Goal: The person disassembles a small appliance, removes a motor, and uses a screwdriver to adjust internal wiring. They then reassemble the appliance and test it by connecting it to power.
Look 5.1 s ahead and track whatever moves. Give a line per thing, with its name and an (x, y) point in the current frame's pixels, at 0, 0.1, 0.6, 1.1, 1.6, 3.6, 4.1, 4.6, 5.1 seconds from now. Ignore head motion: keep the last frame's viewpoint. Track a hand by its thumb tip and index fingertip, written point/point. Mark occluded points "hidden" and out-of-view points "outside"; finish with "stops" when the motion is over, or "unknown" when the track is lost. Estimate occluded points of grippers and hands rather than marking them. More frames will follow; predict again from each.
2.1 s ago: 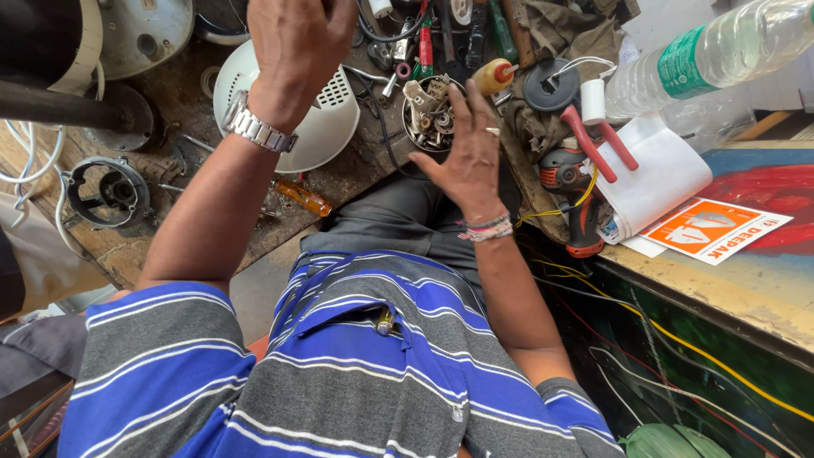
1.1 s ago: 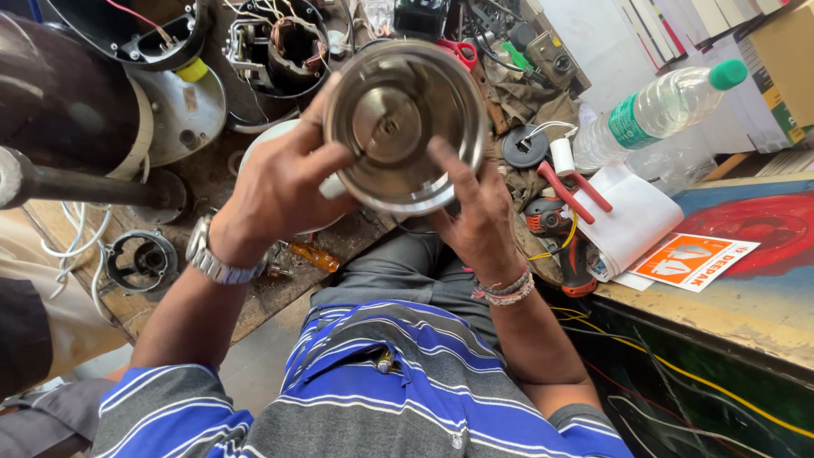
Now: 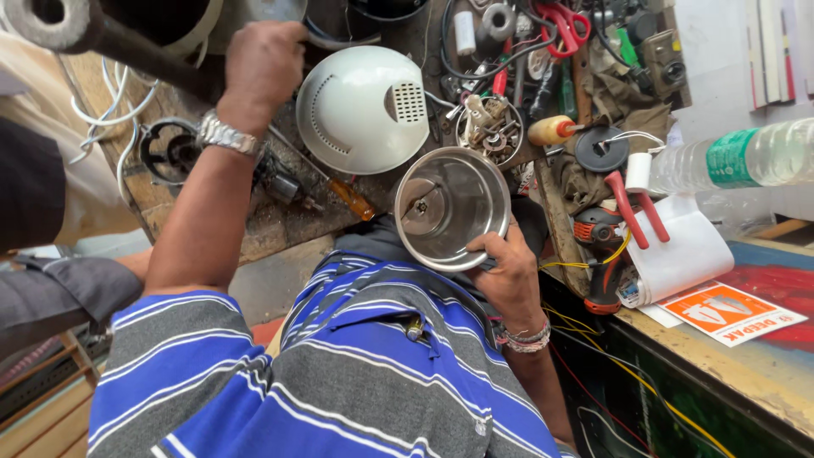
stainless steel mixer jar: (452, 209) (449, 211) (445, 213) (437, 223) (417, 232) (415, 231) (415, 231) (415, 231) (421, 235)
black and chrome jar handle: (318, 38) (342, 42) (304, 50) (318, 39) (278, 68) (380, 116) stops
left hand: (299, 42)/(301, 40) (306, 41)/(309, 45) (290, 58)/(292, 46) (304, 52)/(305, 42) (260, 69)/(273, 52) (410, 113)/(405, 110) (408, 117)/(403, 111) (411, 115)/(403, 110) (415, 113)/(409, 108)
right hand: (457, 260)/(471, 242) (458, 262)/(470, 244) (460, 267)/(470, 255) (450, 275)/(464, 262) (457, 282)/(455, 271) unknown

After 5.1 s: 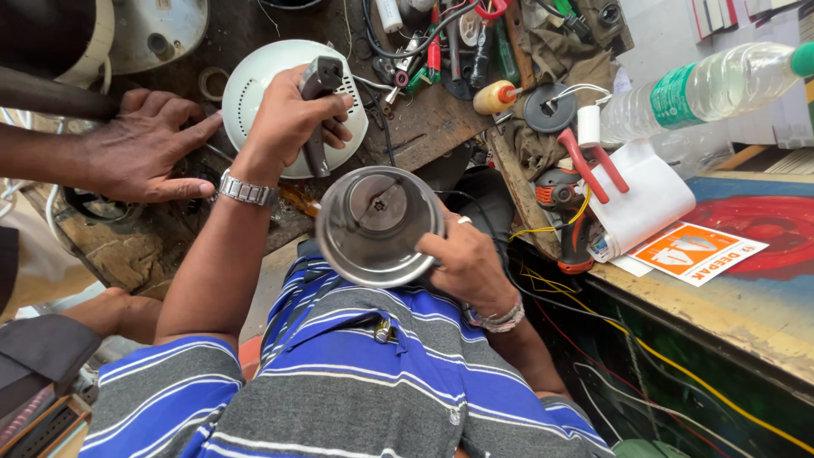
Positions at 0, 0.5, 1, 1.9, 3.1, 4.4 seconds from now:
stainless steel mixer jar: (379, 226) (516, 248) (505, 235) (471, 147) (433, 93) (438, 85)
black and chrome jar handle: (317, 108) (436, 123) (448, 124) (309, 63) (331, 54) (337, 75)
left hand: (348, 102)/(341, 97) (434, 138)/(427, 118) (457, 140)/(444, 124) (319, 43)/(303, 17) (306, 7)/(340, 2) (372, 75)/(357, 53)
right hand: (430, 258)/(421, 247) (523, 296)/(534, 280) (503, 282)/(522, 267) (471, 205)/(494, 193) outside (393, 80)/(391, 70)

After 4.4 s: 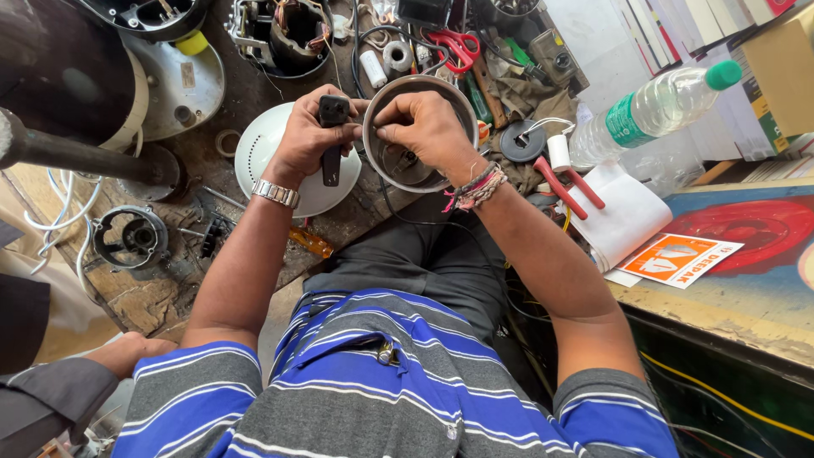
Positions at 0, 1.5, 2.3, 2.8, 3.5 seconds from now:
stainless steel mixer jar: (420, 132) (455, 125) (455, 124) (453, 124) (441, 142)
black and chrome jar handle: (332, 131) (373, 130) (387, 120) (385, 114) (372, 121)
left hand: (362, 129)/(348, 112) (381, 113)/(383, 97) (396, 125)/(402, 88) (396, 130)/(397, 87) (385, 140)/(386, 98)
right hand: (381, 131)/(378, 124) (419, 157)/(416, 118) (422, 157)/(412, 117) (419, 156)/(411, 117) (398, 130)/(390, 125)

